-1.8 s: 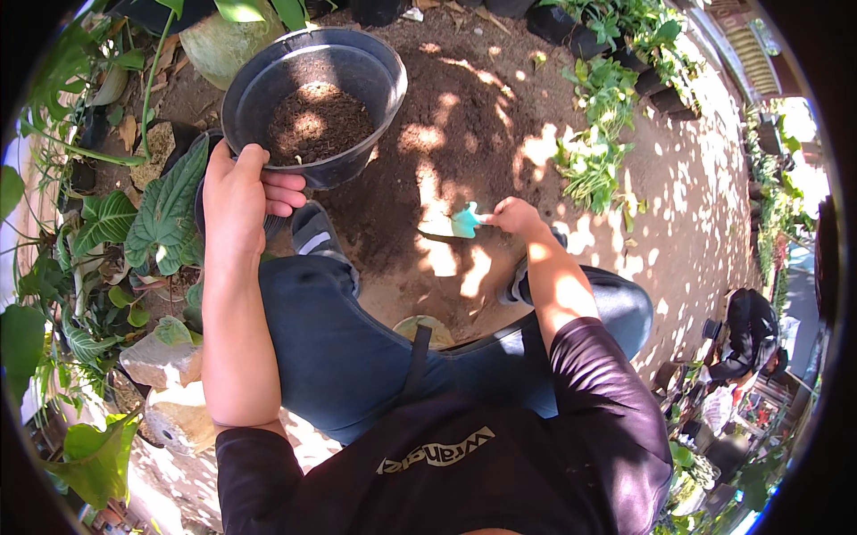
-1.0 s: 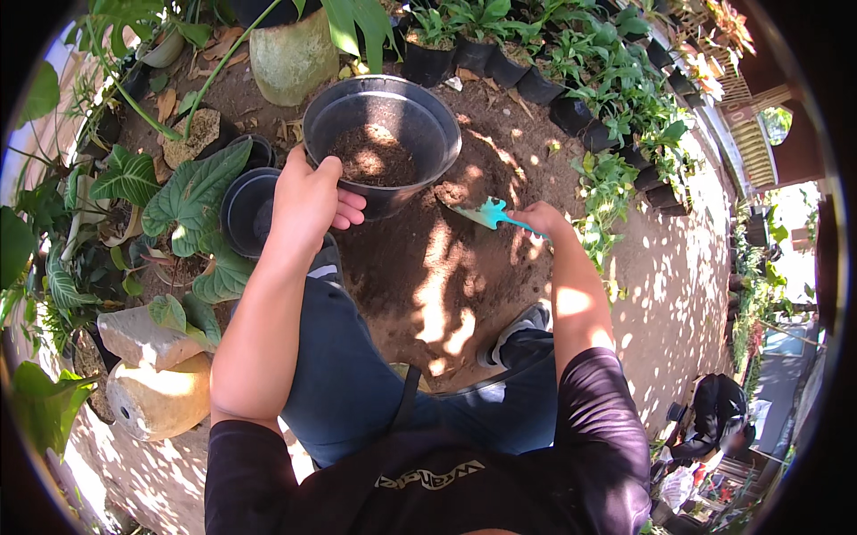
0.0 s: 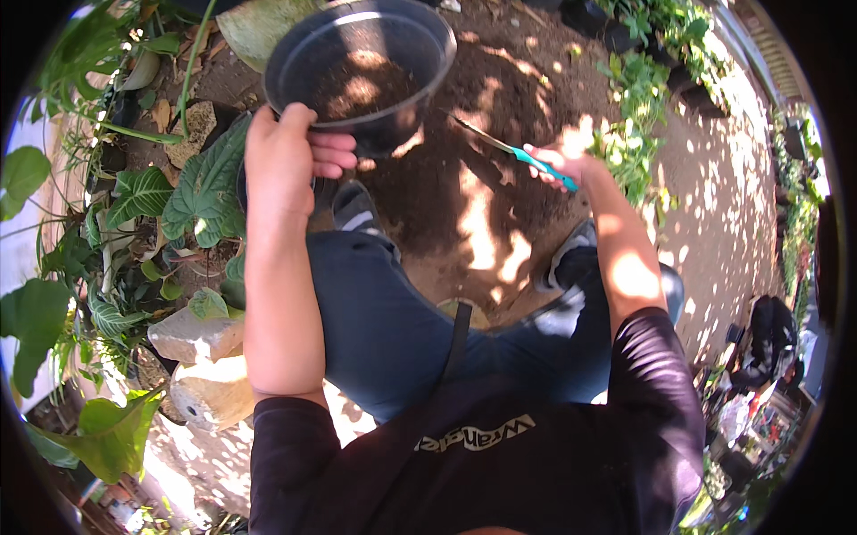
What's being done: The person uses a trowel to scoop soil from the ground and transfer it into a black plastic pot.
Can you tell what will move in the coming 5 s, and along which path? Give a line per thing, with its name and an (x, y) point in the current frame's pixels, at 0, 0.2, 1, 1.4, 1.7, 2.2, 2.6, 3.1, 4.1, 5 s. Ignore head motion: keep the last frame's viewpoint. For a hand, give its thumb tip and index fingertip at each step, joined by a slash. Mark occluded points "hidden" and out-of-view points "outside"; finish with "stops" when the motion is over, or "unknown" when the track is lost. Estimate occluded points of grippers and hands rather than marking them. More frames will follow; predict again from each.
black plastic pot with soil: (360, 74) (341, 85) (319, 103) (312, 107) (292, 108) (266, 130) (274, 130) (283, 129) (261, 139) (263, 142)
turquoise garden trowel: (516, 151) (475, 232) (455, 255) (455, 237) (450, 216) (469, 143) (481, 114) (427, 211) (409, 224) (474, 105)
left hand: (307, 109)/(318, 110) (291, 115)/(299, 118) (252, 158)/(262, 155) (252, 171)/(260, 169) (243, 181)/(251, 176) (231, 195)/(242, 183) (235, 191)/(248, 183) (234, 191)/(246, 192) (217, 204)/(223, 198) (226, 201)/(237, 196)
right hand: (524, 150)/(538, 176) (501, 225)/(518, 235) (478, 254)/(489, 259) (474, 235)/(475, 239) (474, 217)/(477, 223) (491, 150)/(497, 168) (495, 121)/(491, 140) (447, 231)/(456, 245) (429, 233)/(439, 234) (495, 134)/(483, 150)

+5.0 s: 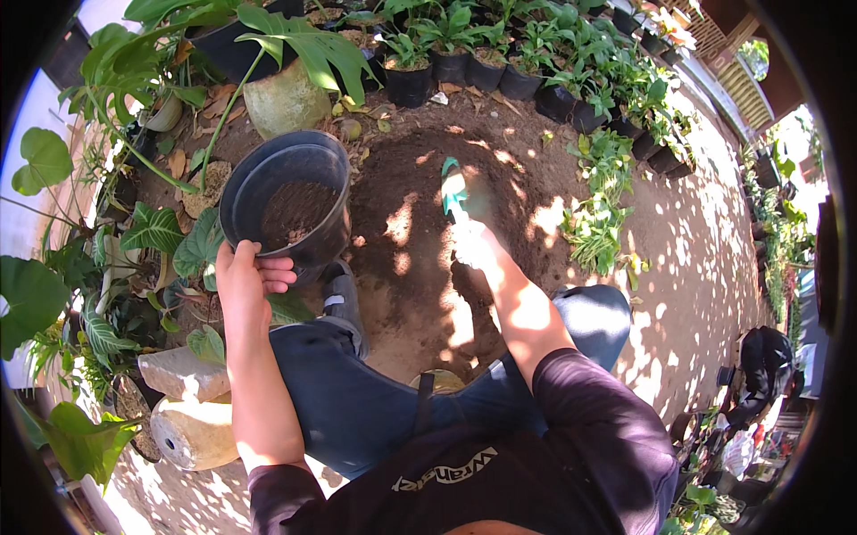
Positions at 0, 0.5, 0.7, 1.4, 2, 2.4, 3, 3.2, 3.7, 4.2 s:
black plastic pot with soil: (287, 201) (272, 165) (299, 141) (310, 177) (329, 175) (343, 178) (362, 165) (366, 162) (358, 170) (336, 170)
turquoise garden trowel: (454, 191) (395, 264) (401, 287) (420, 328) (427, 304) (465, 354) (470, 326) (468, 326) (440, 322) (411, 304)
left hand: (251, 242)/(259, 241) (249, 206)/(253, 204) (272, 180)/(280, 181) (280, 207)/(290, 209) (294, 192)/(305, 197) (303, 192)/(313, 199) (319, 191)/(323, 196) (322, 189)/(327, 193) (317, 199)/(321, 198) (298, 204)/(302, 206)
right hand: (471, 217)/(461, 231) (411, 277)/(412, 295) (413, 300)/(416, 318) (433, 329)/(445, 337) (450, 320)/(463, 323) (483, 348)/(495, 348) (506, 337)/(512, 335) (504, 337)/(506, 335) (467, 324)/(470, 317) (435, 316)/(442, 315)

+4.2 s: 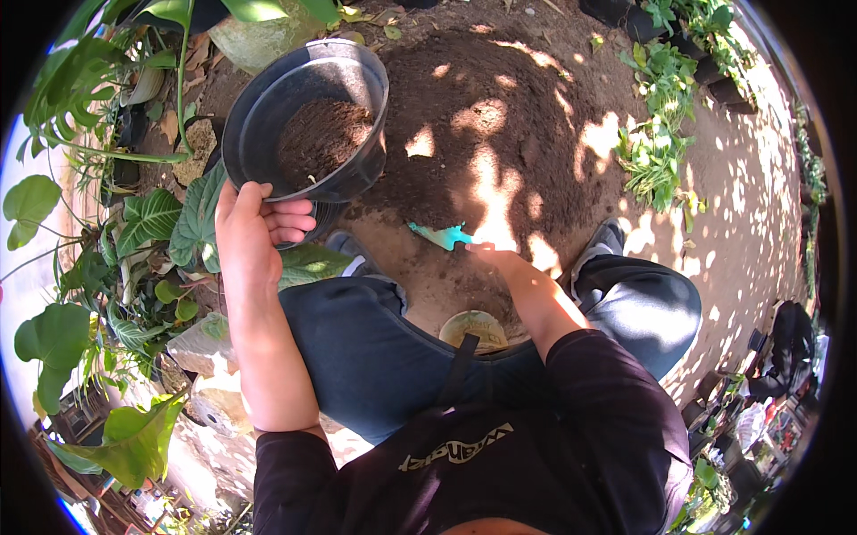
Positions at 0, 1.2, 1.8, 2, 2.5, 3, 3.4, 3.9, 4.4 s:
black plastic pot with soil: (307, 122) (327, 135) (285, 131) (277, 130) (269, 109) (274, 100) (290, 91) (282, 94) (289, 100)
turquoise garden trowel: (443, 235) (490, 56) (494, 59) (496, 143) (409, 263) (372, 241) (378, 242) (388, 228) (381, 204)
left hand: (263, 184)/(272, 180) (277, 190)/(269, 146) (253, 188)/(259, 163) (242, 181)/(253, 162) (238, 173)/(250, 165) (238, 163)/(252, 160) (251, 155)/(264, 151) (244, 160)/(253, 150) (247, 164)/(256, 156)
right hand: (471, 250)/(479, 247) (627, 44)/(617, 6) (583, 92)/(590, 71) (555, 172)/(564, 165) (437, 276)/(446, 272) (393, 256)/(404, 256) (389, 252)/(395, 270) (399, 250)/(403, 266) (393, 220)/(398, 239)

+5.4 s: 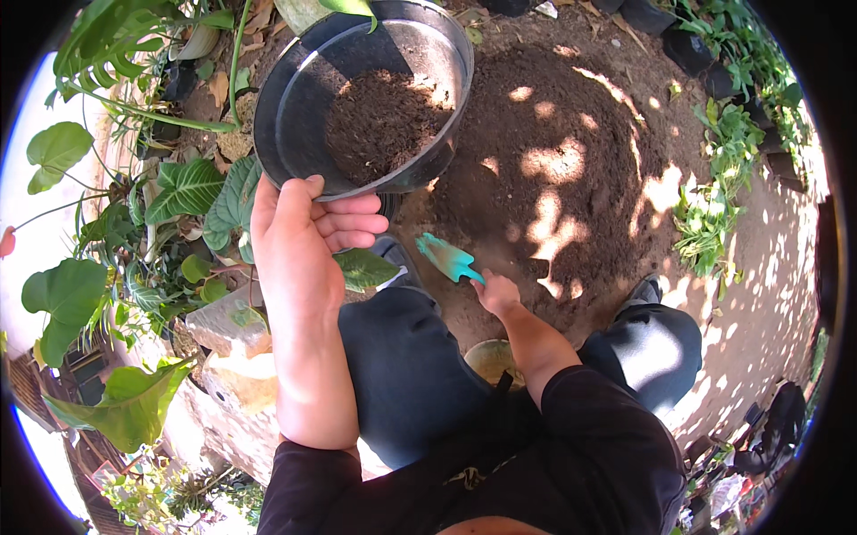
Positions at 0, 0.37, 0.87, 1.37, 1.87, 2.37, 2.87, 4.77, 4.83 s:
black plastic pot with soil: (363, 100) (375, 101) (358, 101) (320, 102) (348, 94) (358, 109) (385, 91) (441, 123) (468, 105)
turquoise garden trowel: (449, 258) (437, 233) (432, 208) (447, 187) (526, 145) (640, 191) (631, 179) (668, 165) (665, 196)
left hand: (311, 180)/(321, 162) (316, 175)/(325, 161) (298, 179)/(306, 164) (287, 184)/(291, 160) (326, 150)/(332, 126) (320, 167)/(329, 145) (337, 159)/(346, 132) (390, 175)/(387, 154) (415, 163)/(408, 141)
right hand: (475, 281)/(485, 279) (456, 259)/(466, 259) (436, 228)/(446, 228) (456, 217)/(468, 216) (563, 183)/(576, 186) (668, 218)/(677, 208) (658, 194)/(663, 187) (674, 221)/(665, 222) (677, 235)/(668, 238)

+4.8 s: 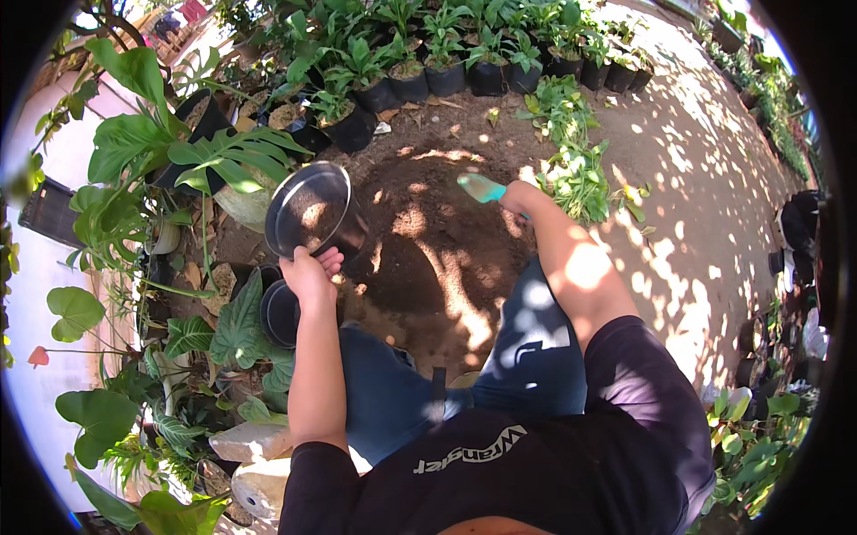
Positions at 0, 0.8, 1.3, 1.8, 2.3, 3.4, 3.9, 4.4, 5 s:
black plastic pot with soil: (316, 214) (336, 194) (331, 202) (333, 206) (343, 208) (413, 217) (427, 229) (423, 231) (422, 236)
turquoise garden trowel: (483, 189) (482, 234) (477, 230) (476, 232) (482, 219) (438, 183) (450, 225) (445, 227) (447, 215)
left hand: (302, 250)/(300, 244) (327, 223)/(327, 222) (323, 233)/(324, 228) (323, 239)/(325, 233) (330, 241)/(330, 233) (384, 249)/(370, 223) (385, 254)/(376, 224) (381, 255)/(371, 226) (386, 262)/(369, 230)
right hand: (512, 203)/(511, 211) (513, 238)/(519, 236) (507, 229)/(509, 227) (504, 235)/(508, 232) (508, 229)/(517, 227) (498, 196)/(505, 189) (499, 215)/(502, 210) (499, 219)/(500, 212) (506, 218)/(505, 216)

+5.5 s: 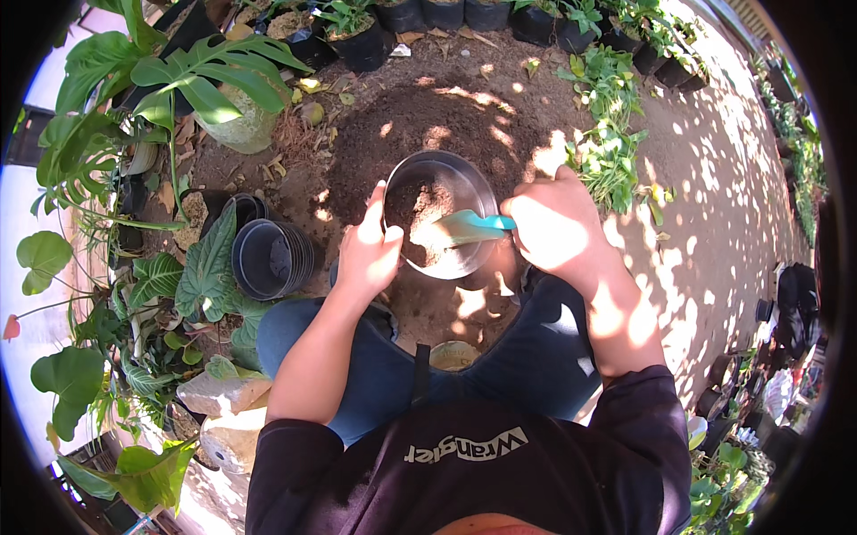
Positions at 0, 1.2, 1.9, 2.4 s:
black plastic pot with soil: (441, 214) (432, 208) (438, 246) (455, 308)
turquoise garden trowel: (462, 229) (453, 175) (459, 210) (477, 242)
left hand: (386, 231)/(377, 182) (386, 230)/(378, 200) (397, 263)/(386, 233) (417, 310)/(418, 283)
right hand: (527, 226)/(524, 228) (511, 189)/(507, 187) (514, 202)/(514, 191) (531, 230)/(530, 214)

